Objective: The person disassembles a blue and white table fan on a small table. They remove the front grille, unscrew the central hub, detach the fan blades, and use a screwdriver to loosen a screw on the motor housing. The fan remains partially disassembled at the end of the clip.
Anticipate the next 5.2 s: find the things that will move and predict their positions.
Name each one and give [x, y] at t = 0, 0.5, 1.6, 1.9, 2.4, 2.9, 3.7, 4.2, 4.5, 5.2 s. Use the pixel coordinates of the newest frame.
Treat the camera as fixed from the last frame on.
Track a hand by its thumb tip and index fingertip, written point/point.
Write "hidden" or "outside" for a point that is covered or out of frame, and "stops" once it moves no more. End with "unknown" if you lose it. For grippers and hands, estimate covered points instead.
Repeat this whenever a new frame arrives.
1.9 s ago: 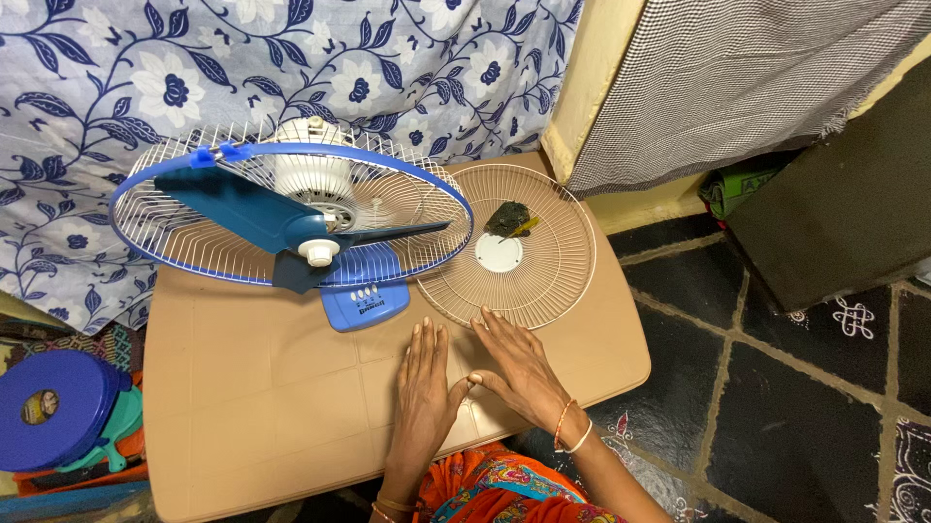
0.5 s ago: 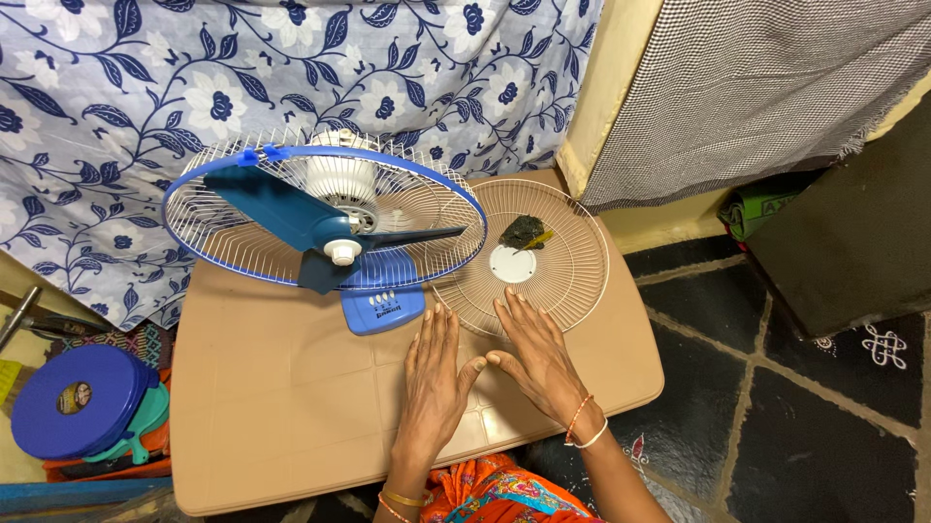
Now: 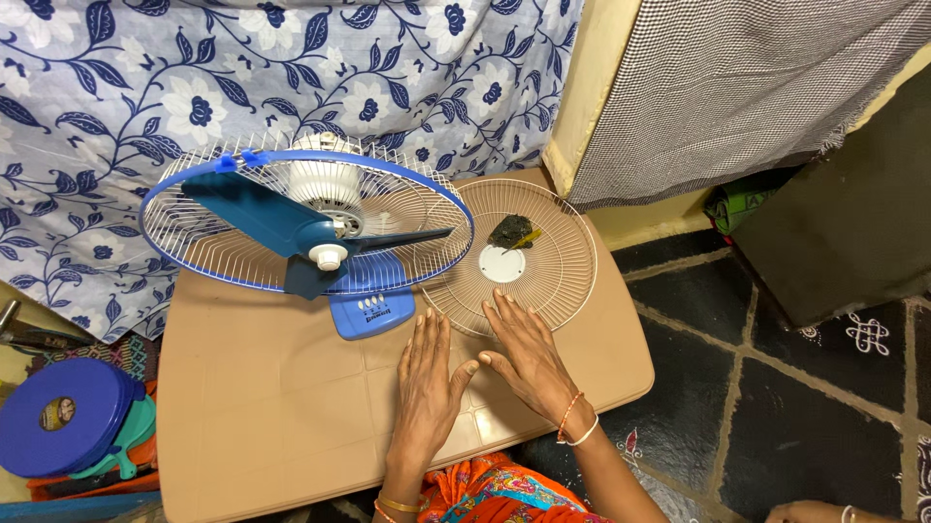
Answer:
blue and white table fan: [323, 222] [323, 222] [323, 222] [323, 222] [323, 222] [316, 219] [312, 234] [322, 242] [329, 245] [332, 247]
teal three-blade fan propeller: [319, 243] [319, 243] [319, 243] [319, 243] [319, 243] [312, 242] [324, 257] [341, 268] [348, 273] [353, 271]
white hub cap: [329, 257] [329, 257] [329, 257] [329, 257] [329, 257] [325, 259] [327, 267] [343, 278] [350, 281] [355, 280]
left hand: [475, 362]/[440, 317] [482, 362]/[450, 319] [455, 392]/[466, 388] [281, 302]/[304, 301] [223, 272]/[214, 265] [304, 282]/[292, 256] [336, 285]/[338, 275] [350, 297]/[354, 291] [354, 300]/[360, 294] [362, 300]/[365, 299]
right hand: [482, 356]/[487, 302] [478, 352]/[483, 298] [431, 307]/[434, 276] [323, 402]/[303, 385] [260, 453]/[267, 413] [326, 281]/[360, 258] [333, 282]/[344, 272] [345, 293]/[371, 282] [351, 296]/[376, 292] [361, 292]/[382, 301]

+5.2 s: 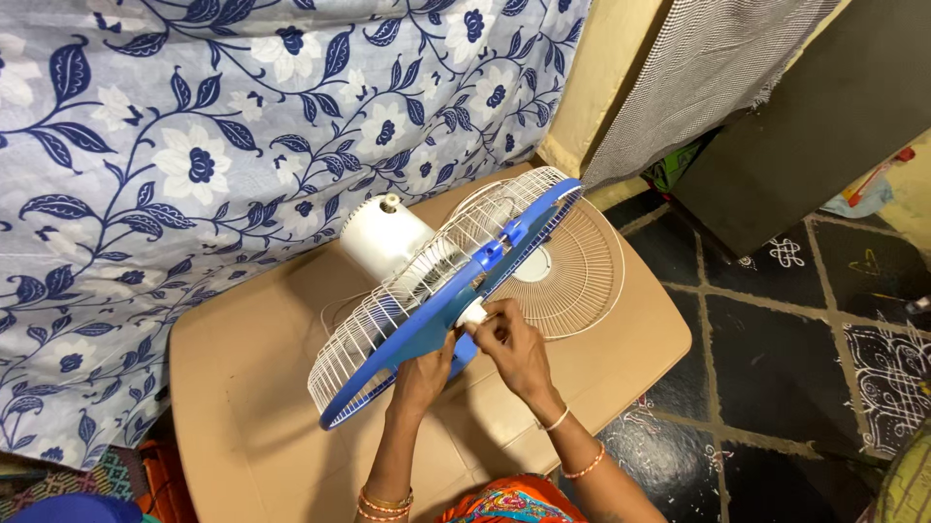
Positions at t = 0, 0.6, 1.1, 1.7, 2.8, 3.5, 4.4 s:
white hub cap: [473, 312] [475, 315] [471, 317] [470, 314] [474, 318] [472, 312] [494, 322]
right hand: [476, 323]/[483, 327] [479, 319]/[484, 322] [471, 336]/[487, 319] [480, 311]/[474, 325] [476, 334]/[490, 317] [476, 327]/[483, 316] [510, 309]/[484, 316]

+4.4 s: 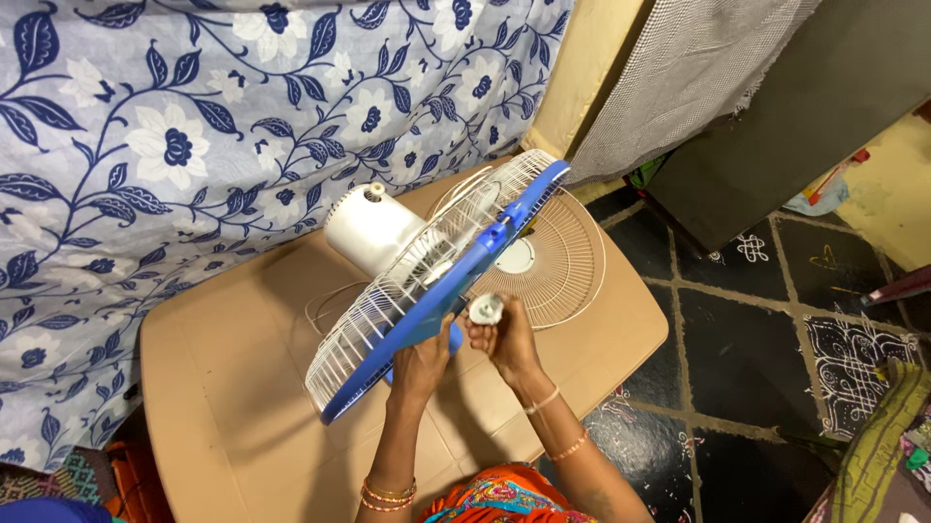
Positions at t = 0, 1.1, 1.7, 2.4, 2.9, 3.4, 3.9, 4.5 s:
teal three-blade fan propeller: [448, 302] [490, 396] [324, 460] [351, 433] stops
white hub cap: [486, 309] hidden [506, 355] stops
left hand: [449, 320]/[445, 313] [464, 410]/[461, 393] [321, 465]/[319, 453] [312, 371]/[297, 360] [344, 380]/[314, 361] [320, 378]/[310, 375] [318, 379]/[310, 375] [307, 372]/[297, 367]
right hand: [502, 297]/[476, 305] [472, 341]/[468, 311] [487, 395]/[477, 391] [457, 333]/[466, 291] [433, 287]/[458, 260] [429, 283]/[459, 254] stops

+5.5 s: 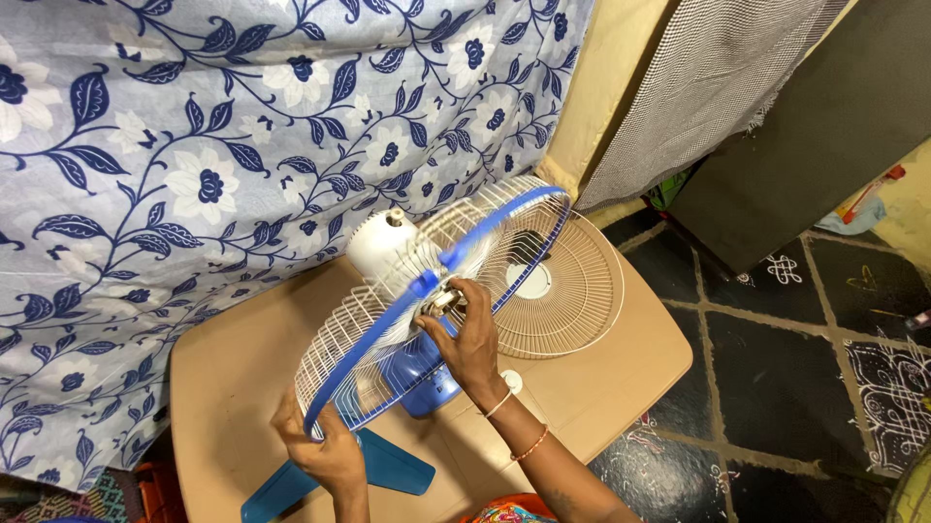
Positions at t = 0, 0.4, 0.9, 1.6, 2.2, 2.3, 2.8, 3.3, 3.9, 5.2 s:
left hand: [319, 395]/[296, 389] [427, 349]/[422, 321] [418, 308]/[450, 271] [442, 299]/[447, 270] [421, 325]/[417, 325] [423, 320]/[426, 325] [424, 308]/[413, 314] [427, 312]/[425, 307] [410, 326]/[420, 326] [430, 302]/[456, 314]
right hand: [417, 319]/[455, 278] [424, 310]/[452, 274] [440, 302]/[464, 286] [448, 291]/[470, 280] [442, 292]/[464, 284] [440, 292]/[462, 285] [456, 294]/[467, 301] [466, 299]/[453, 306] [460, 307]/[447, 318] [457, 315]/[458, 305]

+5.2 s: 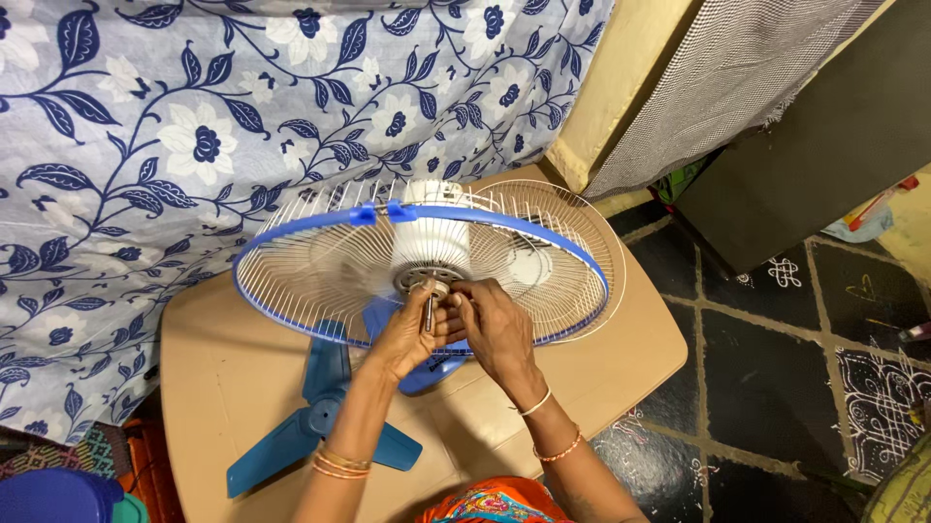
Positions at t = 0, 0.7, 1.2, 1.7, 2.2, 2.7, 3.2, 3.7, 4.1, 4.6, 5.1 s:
left hand: [428, 283]/[454, 296] [456, 295]/[455, 312] [452, 292]/[444, 306] [422, 302]/[390, 286] [432, 317]/[413, 303] [456, 310]/[440, 299] [456, 304]/[443, 291] [450, 301]/[430, 285] [465, 292]/[417, 284] [461, 288]/[415, 283] [453, 290]/[413, 292]
right hand: [456, 298]/[458, 288] [454, 313]/[457, 304] [463, 309]/[463, 297] [481, 286]/[487, 261] [664, 108]/[652, 83] [455, 182]/[429, 191] [456, 190]/[427, 190] [459, 184]/[433, 187] [458, 186]/[437, 190] [449, 199]/[440, 194] [449, 202]/[440, 195]

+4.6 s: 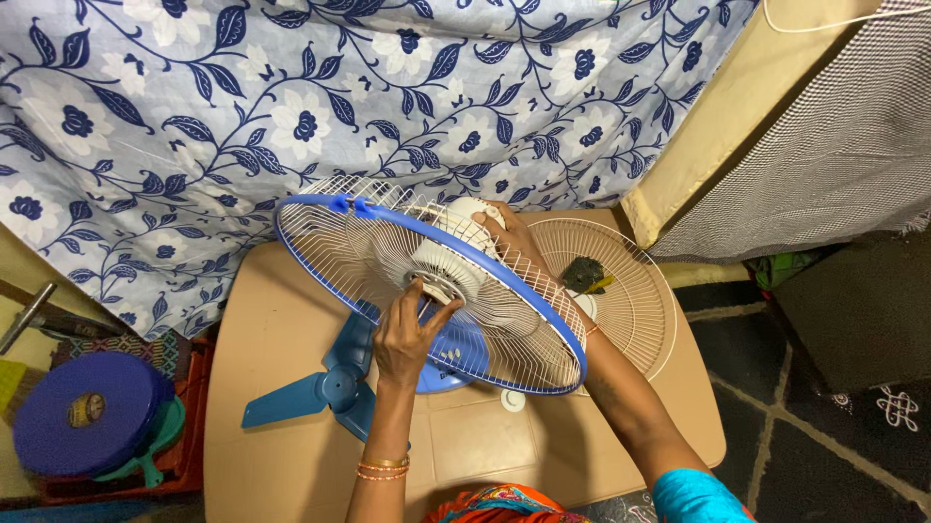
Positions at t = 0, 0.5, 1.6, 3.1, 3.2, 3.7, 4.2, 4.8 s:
left hand: [455, 300]/[413, 282] [447, 300]/[413, 290] [448, 323]/[420, 297] [411, 287]/[453, 306] [413, 284]/[451, 301] [414, 288]/[448, 295] [428, 290]/[429, 313] [446, 292]/[431, 308]
right hand: [478, 216]/[477, 210] [478, 220]/[477, 211] [479, 225]/[478, 218] [459, 331]/[451, 324] [452, 307]/[455, 308] [437, 287]/[453, 302] [452, 295]/[448, 328] [465, 296]/[450, 334]

